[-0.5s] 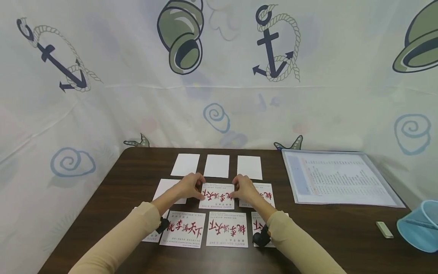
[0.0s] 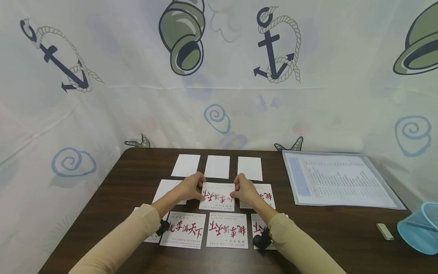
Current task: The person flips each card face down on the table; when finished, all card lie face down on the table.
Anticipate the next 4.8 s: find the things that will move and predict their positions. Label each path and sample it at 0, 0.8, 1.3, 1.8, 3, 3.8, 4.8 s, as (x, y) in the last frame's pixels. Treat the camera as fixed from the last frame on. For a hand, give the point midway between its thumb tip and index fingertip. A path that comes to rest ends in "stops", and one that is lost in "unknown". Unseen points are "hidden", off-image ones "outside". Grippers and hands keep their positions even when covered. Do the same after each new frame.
white card with red calligraphy: (217, 196) (219, 183) (220, 170) (216, 169) (214, 188) (212, 194) (214, 194)
left hand: (199, 190) (199, 172) (203, 164) (209, 159) (195, 186) (193, 191) (206, 183)
right hand: (227, 189) (229, 174) (208, 178) (214, 171) (224, 187) (223, 194) (235, 180)

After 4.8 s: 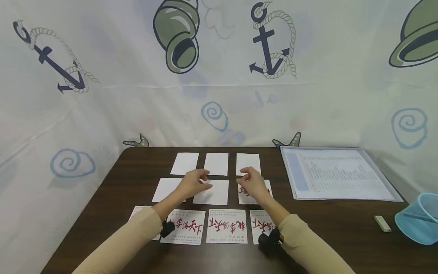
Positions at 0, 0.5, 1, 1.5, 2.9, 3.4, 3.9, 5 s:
white card with red calligraphy: (255, 192) (255, 192) (256, 192) (256, 192) (253, 182) (250, 167) (243, 166) (251, 186)
left hand: (205, 181) (231, 183) (235, 186) (236, 186) (232, 171) (233, 162) (234, 156) (231, 182)
right hand: (234, 177) (263, 182) (262, 184) (262, 185) (262, 172) (238, 177) (248, 168) (260, 185)

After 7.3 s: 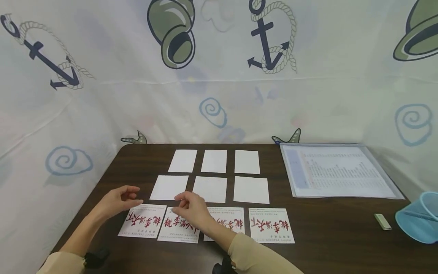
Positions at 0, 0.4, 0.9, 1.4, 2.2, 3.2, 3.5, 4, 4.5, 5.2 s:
white card with red calligraphy: (142, 221) (142, 221) (142, 221) (142, 220) (142, 222) (142, 216) (151, 205) (169, 192) (178, 171) (171, 168)
left hand: (136, 196) (127, 205) (129, 210) (129, 211) (128, 211) (130, 201) (136, 191) (150, 179) (157, 166) (149, 169)
right hand: (169, 204) (156, 211) (156, 213) (158, 215) (158, 215) (160, 206) (168, 193) (181, 182) (163, 185) (182, 172)

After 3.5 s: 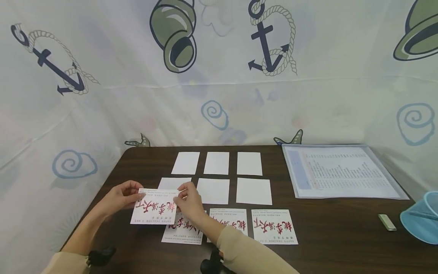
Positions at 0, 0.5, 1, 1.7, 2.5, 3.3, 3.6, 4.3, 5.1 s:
white card with red calligraphy: (155, 206) (172, 193) (180, 173) (174, 170) (149, 205) (140, 222) stops
left hand: (139, 193) (153, 180) (160, 168) (152, 171) (131, 203) (120, 219) (121, 219) (128, 213) (164, 220)
right hand: (171, 194) (184, 184) (166, 186) (185, 174) (162, 209) (149, 231) (150, 228) (175, 208) (191, 215)

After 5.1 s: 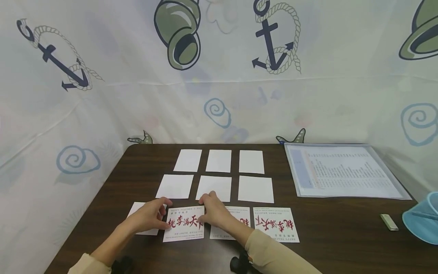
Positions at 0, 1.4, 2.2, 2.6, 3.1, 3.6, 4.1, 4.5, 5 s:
white card with red calligraphy: (185, 223) (185, 217) (194, 189) (199, 176) (191, 174) (188, 182) (182, 210) (183, 218) (184, 221)
left hand: (166, 217) (166, 206) (171, 179) (180, 170) (183, 165) (168, 179) (164, 206) (165, 214) (166, 217)
right hand: (193, 212) (194, 204) (203, 181) (186, 186) (197, 178) (201, 183) (194, 209) (195, 217) (196, 220)

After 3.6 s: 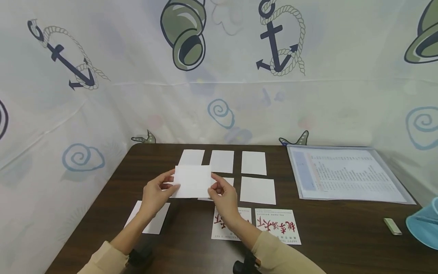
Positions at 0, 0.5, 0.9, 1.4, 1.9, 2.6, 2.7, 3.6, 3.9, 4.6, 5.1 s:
white card with red calligraphy: (191, 182) (184, 209) (185, 218) (186, 220) stops
white card with red calligraphy: (232, 224) (232, 224) (232, 224) (232, 224) (232, 224) (232, 224) (232, 224) (232, 223) (232, 222) (233, 218) (233, 201)
left hand: (172, 179) (166, 205) (168, 213) (168, 216) (168, 216) (189, 209) (198, 211) (212, 217) (212, 216) (213, 205) (213, 188)
right hand: (204, 183) (197, 209) (198, 217) (198, 219) (199, 217) (230, 204) (234, 206) (241, 215) (241, 214) (243, 206) (244, 192)

